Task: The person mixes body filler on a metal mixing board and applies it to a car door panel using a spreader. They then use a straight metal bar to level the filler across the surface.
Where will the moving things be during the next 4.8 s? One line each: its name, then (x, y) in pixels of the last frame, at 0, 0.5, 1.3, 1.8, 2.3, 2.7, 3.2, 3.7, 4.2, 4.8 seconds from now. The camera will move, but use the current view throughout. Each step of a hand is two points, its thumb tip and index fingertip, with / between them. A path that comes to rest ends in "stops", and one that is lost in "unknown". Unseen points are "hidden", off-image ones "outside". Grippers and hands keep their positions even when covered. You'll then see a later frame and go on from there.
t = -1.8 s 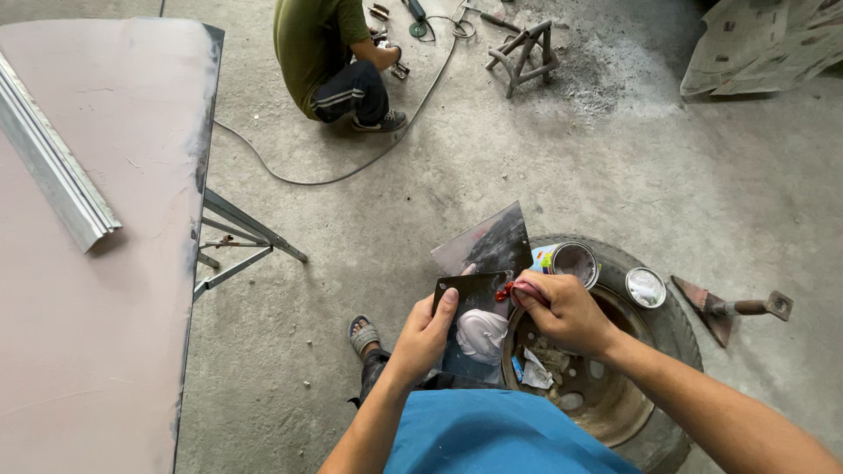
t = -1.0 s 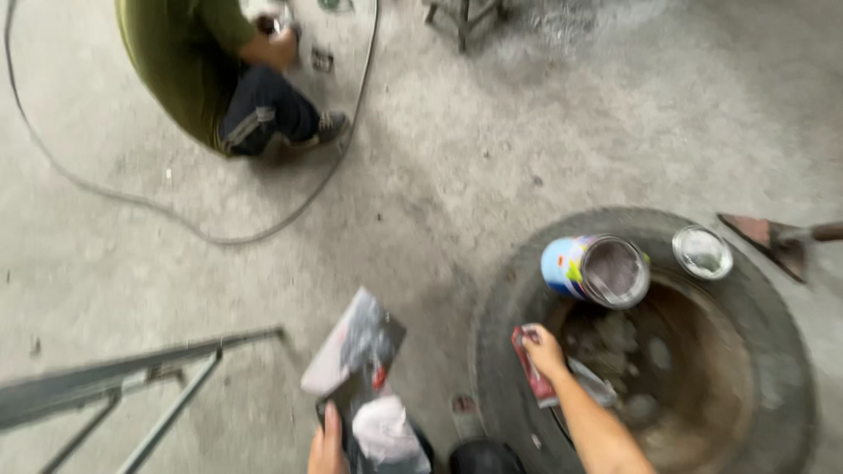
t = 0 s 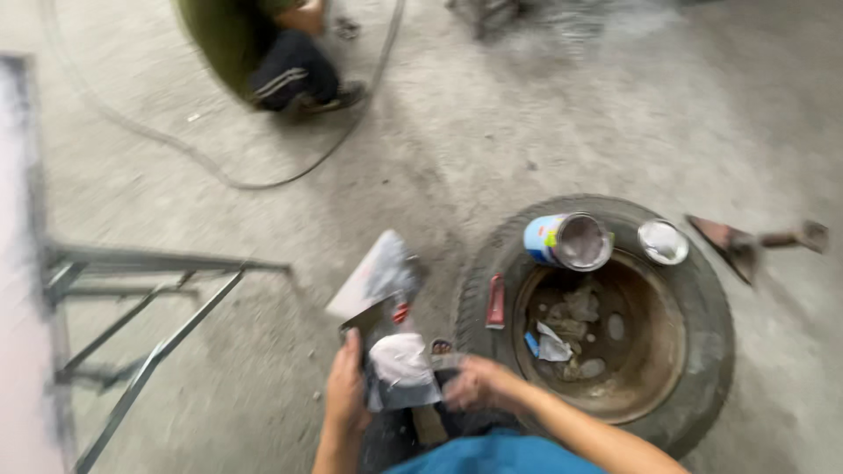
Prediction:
metal mixing board with filler: (393, 355) outside outside outside outside outside outside outside outside outside
flat metal spreader: (375, 276) (430, 289) outside outside outside outside outside outside outside outside
left hand: (347, 332)/(370, 337) outside outside outside outside outside outside outside outside outside
right hand: (461, 359)/(446, 385) (446, 324)/(436, 288) outside outside outside outside outside outside outside outside

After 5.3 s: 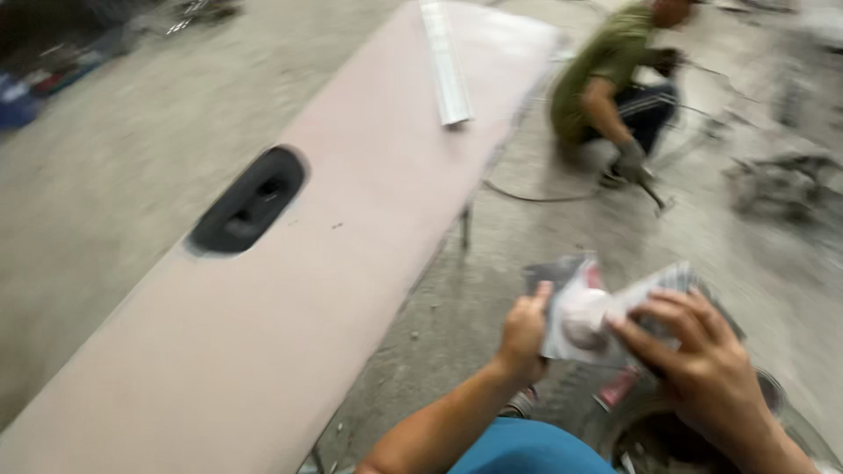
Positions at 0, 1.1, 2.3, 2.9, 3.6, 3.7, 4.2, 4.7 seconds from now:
metal mixing board with filler: (569, 309) (543, 328) (506, 329) (509, 336) (513, 332) (507, 333) (496, 312) (511, 329)
flat metal spreader: (659, 303) (581, 343) (588, 335) (570, 307) (549, 370) (560, 340) (553, 373) (588, 354)
left hand: (541, 283)/(554, 297) (515, 310)/(549, 311) (473, 308)/(502, 311) (490, 313)/(506, 336) (487, 315)/(528, 315) (478, 309)/(519, 308) (466, 296)/(485, 310) (480, 306)/(517, 305)
right hand: (642, 370)/(616, 323) (599, 359)/(584, 342) (598, 379)/(562, 338) (559, 344)/(522, 327) (551, 393)/(534, 368) (578, 369)/(549, 344) (559, 436)/(515, 395) (584, 391)/(561, 349)

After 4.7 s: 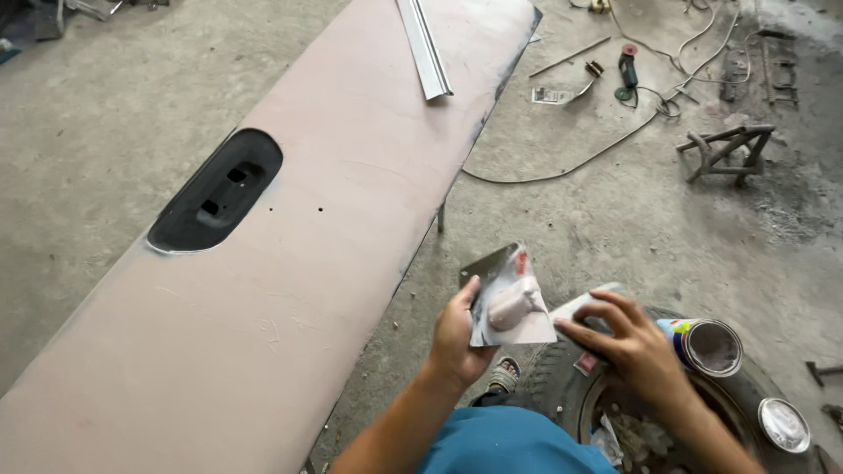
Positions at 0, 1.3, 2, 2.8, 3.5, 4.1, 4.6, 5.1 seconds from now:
metal mixing board with filler: (507, 298) (531, 319) (511, 294) (510, 289) (511, 283) (517, 296) (502, 295) (535, 302)
flat metal spreader: (586, 313) (578, 350) (572, 348) (603, 300) (536, 328) (525, 342) (516, 353) (571, 334)
left hand: (475, 277)/(511, 274) (504, 301)/(538, 299) (488, 274)/(502, 283) (486, 273)/(504, 276) (496, 268)/(513, 282) (511, 278)/(526, 276) (490, 273)/(504, 305) (500, 283)/(538, 281)
right hand: (584, 349)/(561, 310) (592, 380)/(588, 363) (573, 388)/(535, 364) (600, 338)/(572, 312) (563, 369)/(523, 349) unknown

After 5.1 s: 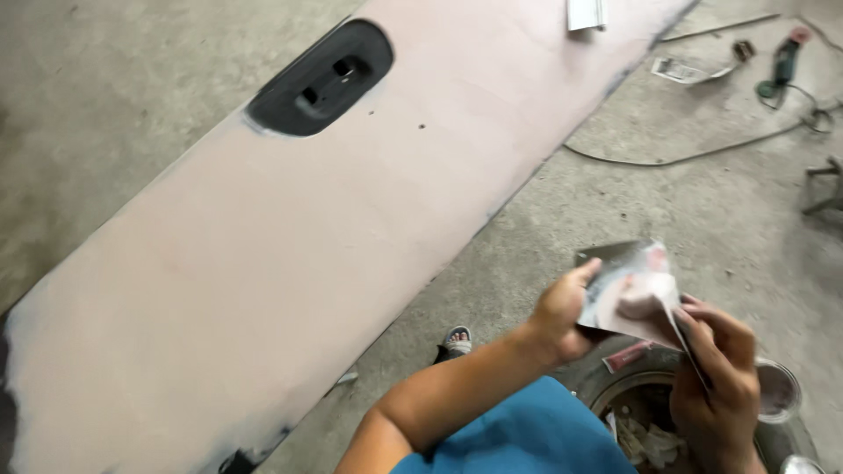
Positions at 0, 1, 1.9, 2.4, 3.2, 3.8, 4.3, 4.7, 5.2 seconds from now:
metal mixing board with filler: (630, 292) (597, 275) (612, 284) (590, 281) (600, 282) (568, 243) (594, 268) (601, 279) (606, 241)
flat metal spreader: (685, 340) (627, 322) (647, 302) (658, 329) (686, 288) (675, 322) (737, 304) (682, 292) (673, 318)
left hand: (595, 261)/(640, 271) (587, 250)/(604, 267) (597, 269)/(607, 291) (563, 252)/(600, 256) (586, 257)/(598, 277) (546, 228)/(571, 230) (564, 239)/(596, 245) (580, 255)/(594, 270) (583, 215)/(594, 226)
right hand: (686, 344)/(675, 317) (644, 372)/(596, 333) (657, 357)/(624, 322) (659, 365)/(663, 343) (669, 337)/(639, 288) (674, 372)/(672, 342) (713, 342)/(692, 300) (677, 347)/(647, 301) (677, 367)/(626, 327)

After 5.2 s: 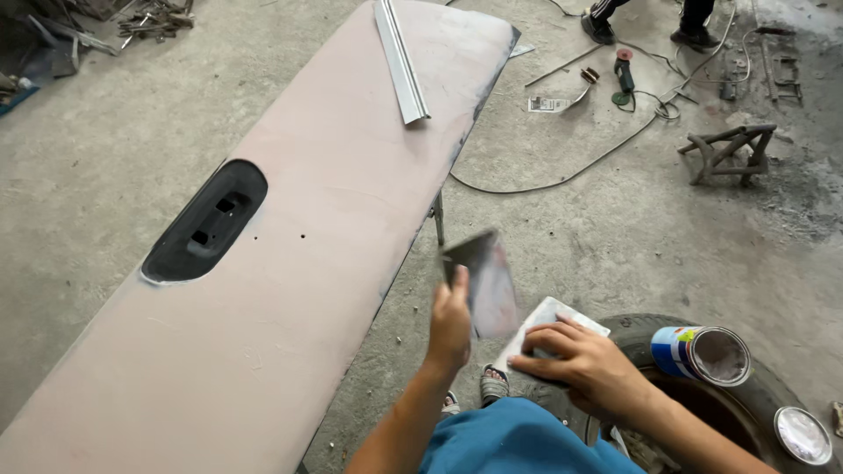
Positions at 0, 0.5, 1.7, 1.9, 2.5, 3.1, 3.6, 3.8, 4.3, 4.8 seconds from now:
metal mixing board with filler: (482, 283) (527, 281) (523, 268) (528, 262) (533, 259) (545, 265) (548, 245) (521, 234) (546, 251) (551, 256)
flat metal spreader: (547, 334) (584, 288) (612, 249) (620, 230) (579, 256) (597, 251) (608, 264) (623, 264) (641, 240) (632, 237)
left hand: (454, 268)/(471, 273) (497, 268)/(529, 259) (488, 258)/(513, 248) (495, 249)/(515, 246) (520, 251)/(533, 266) (525, 252)/(554, 250) (533, 239)/(543, 247) (501, 230)/(517, 235) (516, 234)/(543, 229) (532, 237)/(539, 254)
right hand: (567, 376)/(511, 357) (602, 315)/(569, 292) (620, 272)/(579, 262) (610, 269)/(582, 258) (599, 285)/(553, 279) (607, 285)/(596, 268) (622, 304)/(581, 284) (641, 317)/(609, 279) (643, 259)/(613, 247) (631, 268)/(589, 253)

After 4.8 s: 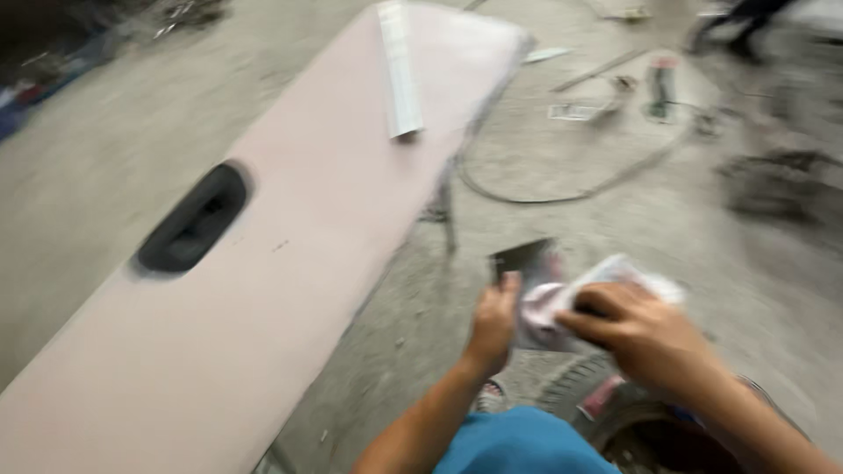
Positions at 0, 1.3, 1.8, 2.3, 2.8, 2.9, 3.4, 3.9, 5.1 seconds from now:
metal mixing board with filler: (531, 295) (487, 289) (500, 291) (502, 299) (503, 285) (504, 287) (511, 288) (515, 292) (483, 268)
flat metal spreader: (614, 290) (575, 294) (544, 304) (554, 332) (588, 285) (589, 287) (554, 317) (565, 321) (581, 314)
left hand: (511, 273)/(519, 291) (461, 278)/(480, 277) (488, 280)/(499, 292) (476, 280)/(508, 275) (476, 273)/(495, 275) (481, 272)/(499, 276) (495, 272)/(510, 285) (490, 277)/(525, 271) (463, 262)/(478, 262)
right hand: (611, 324)/(564, 303) (565, 324)/(531, 313) (546, 335)/(507, 331) (558, 342)/(546, 321) (588, 327)/(549, 308) (575, 329)/(541, 310) (568, 358)/(519, 346) (569, 329)/(552, 307) (583, 384)/(538, 343)

